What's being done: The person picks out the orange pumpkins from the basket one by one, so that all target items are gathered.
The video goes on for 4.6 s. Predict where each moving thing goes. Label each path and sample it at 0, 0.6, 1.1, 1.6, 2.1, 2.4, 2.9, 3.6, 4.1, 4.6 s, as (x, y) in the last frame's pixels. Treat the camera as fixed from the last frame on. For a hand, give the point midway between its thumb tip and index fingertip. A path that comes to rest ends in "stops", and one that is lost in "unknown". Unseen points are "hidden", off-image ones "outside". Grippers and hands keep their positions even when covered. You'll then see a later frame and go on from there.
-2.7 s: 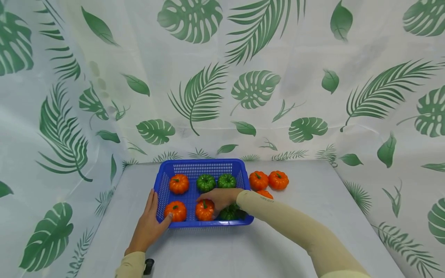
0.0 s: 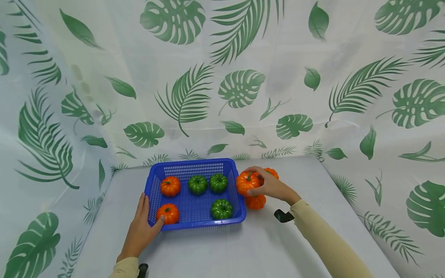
orange pumpkin: (248, 184) (271, 186) (281, 190) (280, 195) stops
right hand: (253, 181) (276, 183) (287, 187) (287, 192) (284, 192) (284, 192) (289, 182) (281, 167) (262, 159) (244, 160)

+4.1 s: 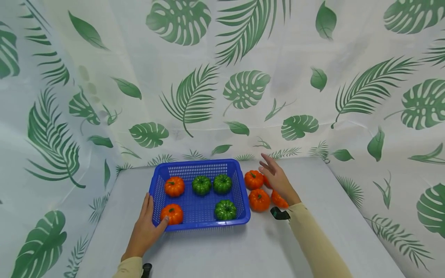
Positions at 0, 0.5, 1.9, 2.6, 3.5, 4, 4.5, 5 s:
right hand: (267, 160) (248, 160) (205, 169) (190, 176) (179, 182) stops

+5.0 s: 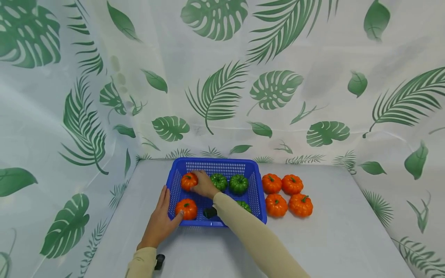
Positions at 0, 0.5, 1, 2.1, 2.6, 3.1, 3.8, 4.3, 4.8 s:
orange pumpkin: (189, 182) (191, 179) (199, 177) (225, 174) (243, 180) (257, 183) (283, 195) (291, 217) (284, 232)
right hand: (198, 180) (201, 177) (207, 175) (233, 171) (250, 178) (264, 182) (288, 192) (296, 214) (290, 229)

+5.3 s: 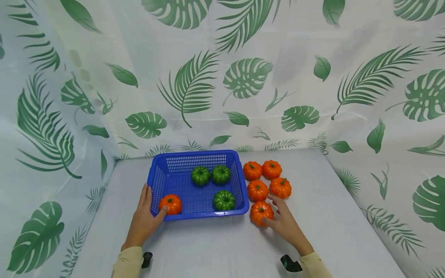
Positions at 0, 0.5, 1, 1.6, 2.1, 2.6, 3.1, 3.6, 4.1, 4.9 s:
orange pumpkin: (170, 205) (170, 205) (170, 205) (170, 205) (170, 205) (170, 205) (168, 204) (175, 198) (192, 184) (231, 177)
right hand: (272, 206) (258, 185) (216, 178) (183, 182) (172, 187) (174, 195) (175, 201) (180, 194) (199, 181) (239, 174)

